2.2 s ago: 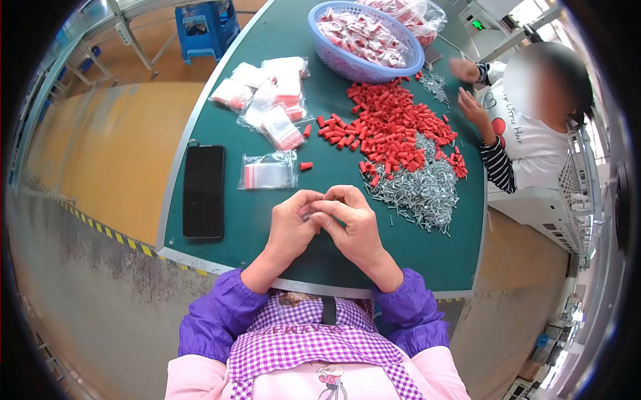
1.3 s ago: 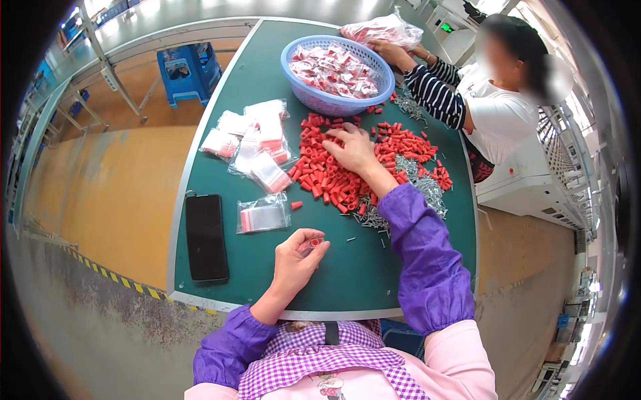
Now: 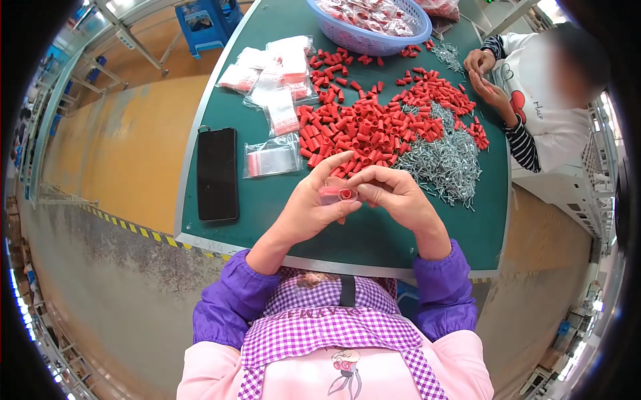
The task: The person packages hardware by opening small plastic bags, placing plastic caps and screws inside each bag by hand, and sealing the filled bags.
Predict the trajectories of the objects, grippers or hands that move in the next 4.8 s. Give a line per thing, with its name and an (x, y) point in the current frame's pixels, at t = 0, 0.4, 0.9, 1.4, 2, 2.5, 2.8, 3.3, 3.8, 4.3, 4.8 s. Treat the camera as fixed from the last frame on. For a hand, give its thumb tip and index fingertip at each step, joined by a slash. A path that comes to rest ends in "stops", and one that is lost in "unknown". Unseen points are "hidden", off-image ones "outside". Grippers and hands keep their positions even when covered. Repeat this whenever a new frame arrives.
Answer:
small clear zip bag: (344, 195) (357, 185) (356, 193) (359, 192) hidden hidden hidden hidden hidden hidden hidden
small clear zip bag: hidden hidden hidden hidden hidden hidden (333, 185) (349, 174) (352, 197) (352, 208) (349, 218)
bunch of empty zip bags: (327, 195) (323, 197) (324, 195) (325, 193) (320, 198) (324, 197) (328, 199) (330, 213) (334, 222) hidden hidden
left hand: (357, 205)/(349, 155) (355, 214)/(345, 159) (353, 191)/(355, 186) (353, 190)/(353, 190) (318, 163)/(327, 156) (318, 165)/(327, 154) (323, 163)/(332, 153) (327, 171)/(339, 162) (345, 181)/(353, 176) (349, 189)/(351, 189) (354, 206)/(352, 206)
right hand: (362, 189)/(351, 186) (377, 179)/(379, 178) (369, 186)/(370, 185) (367, 189)/(369, 187) (424, 34)/(412, 31) (328, 183)/(325, 177) (338, 182)/(339, 177) (362, 177)/(358, 176) (358, 189)/(355, 192) (359, 203)/(356, 203) (359, 216)/(357, 215)

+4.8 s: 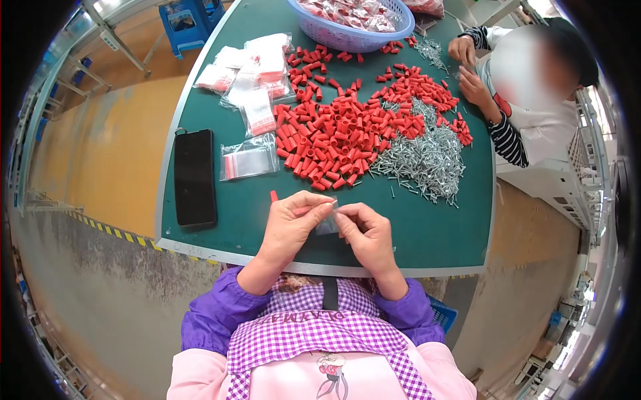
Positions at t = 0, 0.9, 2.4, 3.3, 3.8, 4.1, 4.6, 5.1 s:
small clear zip bag: (327, 219) (329, 214) (312, 209) (290, 198) (291, 197) (300, 197) (309, 196) (310, 202)
bunch of empty zip bags: hidden (308, 215) (296, 214) (272, 205) (276, 203) hidden hidden hidden
left hand: (333, 206)/(330, 206) (336, 213)/(332, 207) (324, 212)/(319, 202) (300, 197)/(294, 190) (300, 197)/(294, 188) (306, 197)/(300, 188) (316, 196)/(313, 184) (322, 200)/(317, 184)
right hand: (339, 216)/(337, 215) (380, 172)/(380, 170) (333, 196)/(334, 173) (329, 196)/(324, 180) (317, 194)/(320, 185) (326, 192)/(329, 183) (327, 196)/(323, 180) (318, 202)/(321, 191)

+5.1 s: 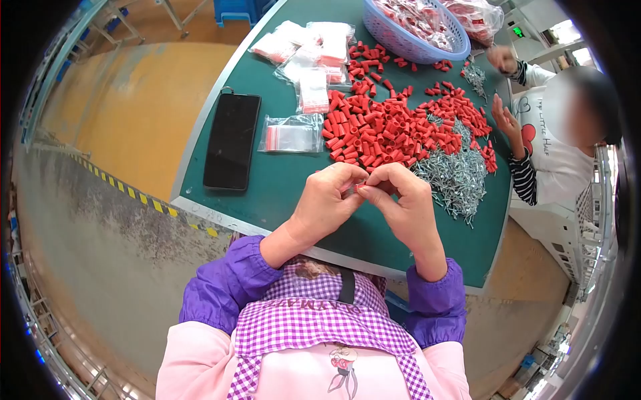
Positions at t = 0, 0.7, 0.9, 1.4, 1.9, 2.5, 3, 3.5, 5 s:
small clear zip bag: (355, 190) (372, 188) (374, 193) (375, 185) (422, 84) hidden hidden hidden hidden
small clear zip bag: hidden hidden hidden hidden hidden (349, 169) (368, 177) (366, 206) (369, 194)
bunch of empty zip bags: hidden (340, 184) (346, 185) (341, 180) (338, 191) (339, 186) (337, 206) hidden (352, 193)
left hand: (364, 192)/(364, 175) (370, 188)/(373, 180) (372, 185)/(373, 170) (371, 181)/(369, 182) (351, 157)/(359, 149) (334, 143)/(352, 138) (348, 152)/(364, 155) (371, 190)/(370, 193) (378, 201)/(375, 195)
right hand: (365, 192)/(371, 182) (382, 183)/(380, 176) (383, 185)/(382, 180) (384, 177)/(382, 177) (446, 91)/(436, 88) (350, 166)/(348, 159) (379, 172)/(371, 175) (391, 200)/(387, 200) (401, 187)/(401, 181)

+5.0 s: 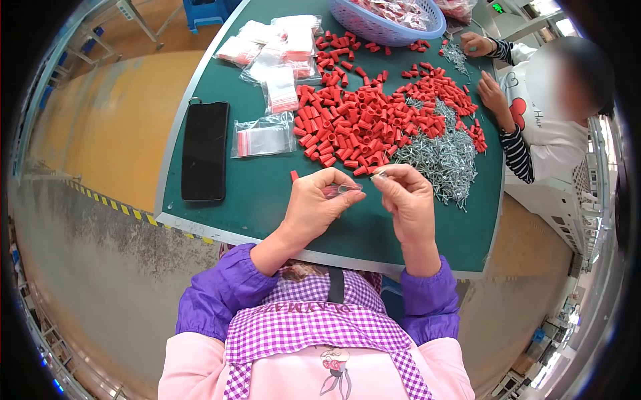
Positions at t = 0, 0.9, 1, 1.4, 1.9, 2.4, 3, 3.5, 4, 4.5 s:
small clear zip bag: (348, 190) (323, 197) (322, 197) (338, 209) (345, 204) (349, 203) (346, 209) (349, 212) (355, 201) (349, 198)
bunch of empty zip bags: (330, 191) (309, 198) (308, 199) hidden hidden hidden hidden (319, 202) (320, 197) (318, 193)
red plastic cap: (360, 171) (360, 171) (360, 171) (349, 176) (366, 179) (356, 190) (344, 204) hidden hidden hidden
pinch of silver screws: (380, 174) (327, 196) (328, 197) (338, 216) (340, 209) hidden hidden hidden hidden hidden
left hand: (358, 196)/(354, 190) (340, 206)/(335, 181) (338, 205)/(334, 179) (342, 202)/(340, 180) (352, 218)/(342, 187) (349, 220)/(344, 192) (347, 216)/(345, 192) (348, 206)/(350, 199) (348, 193)/(350, 191) (347, 190)/(346, 190)
right hand: (379, 179)/(379, 173) (368, 184)/(369, 169) (363, 183)/(362, 162) (355, 184)/(357, 171) (366, 186)/(372, 175) (372, 204)/(367, 197) (360, 202)/(359, 198) (359, 211)/(361, 203) (363, 200)/(363, 198) (356, 194)/(358, 193)

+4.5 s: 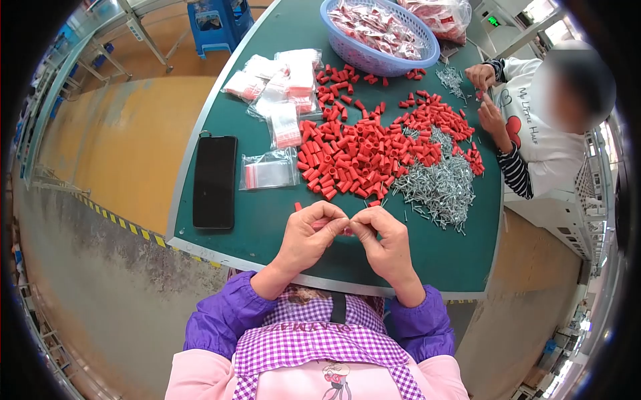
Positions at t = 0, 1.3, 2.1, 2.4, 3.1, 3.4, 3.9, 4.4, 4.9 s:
small clear zip bag: hidden (336, 184) (361, 245) (359, 248) (357, 246) (356, 236) (357, 234) (355, 240) (336, 247)
bunch of empty zip bags: (319, 224) (321, 214) (330, 263) (332, 257) (336, 244) (338, 238) (340, 235) (338, 241) (318, 251)
pinch of silver screws: hidden hidden hidden (374, 210) (375, 210) (376, 210) (364, 232) hidden hidden
left hand: (346, 221)/(345, 220) (303, 170)/(322, 164) (364, 233)/(367, 234) (364, 236)/(363, 238) (360, 241)/(355, 241) (363, 242)/(360, 240) (363, 237)/(359, 231) (360, 247)/(355, 237) (346, 252)/(338, 244)
right hand: (354, 224)/(356, 223) (342, 184)/(340, 184) (363, 244)/(363, 253) (390, 223)/(387, 213) (384, 214)/(386, 209) (380, 215)/(387, 212) (373, 237)/(374, 227) (370, 222)/(370, 212) (328, 215)/(327, 204)

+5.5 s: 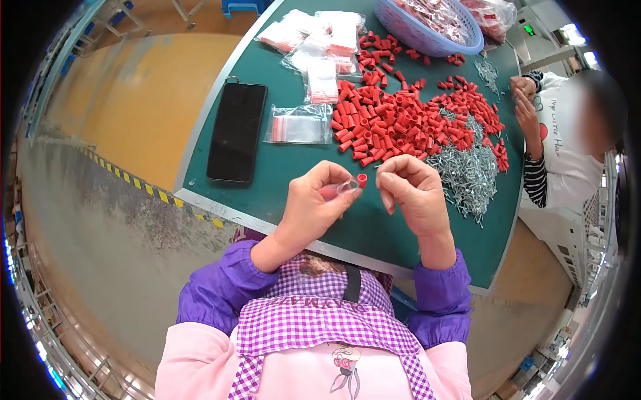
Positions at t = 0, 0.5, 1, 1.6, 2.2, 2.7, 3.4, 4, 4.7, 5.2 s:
small clear zip bag: (348, 187) (359, 184) (361, 181) (361, 184) (376, 195) (382, 190) (445, 63) hidden hidden hidden
small clear zip bag: hidden hidden hidden hidden hidden hidden hidden (356, 169) (374, 188) (373, 203)
bunch of empty zip bags: (329, 191) (347, 188) (345, 185) (348, 187) (349, 190) (345, 186) (346, 192) (348, 184) (347, 206) hidden
red plastic cap: (391, 209) (359, 222) (363, 203) (368, 179) hidden hidden hidden hidden hidden hidden
left hand: (356, 191)/(348, 182) (371, 186)/(364, 176) (371, 184)/(363, 174) (371, 185)/(364, 173) (377, 196)/(376, 185) (377, 185)/(374, 180) (362, 154)/(369, 149) (348, 139)/(357, 131) (375, 163)/(380, 168) (379, 187)/(376, 191)
right hand: (385, 175)/(380, 171) (368, 184)/(372, 171) (366, 229)/(365, 220) (361, 194)/(363, 183) (387, 186)/(383, 181) (394, 182)/(393, 182) (470, 75)/(460, 72) (357, 168)/(357, 169) (378, 181)/(375, 184) (419, 188)/(419, 185)

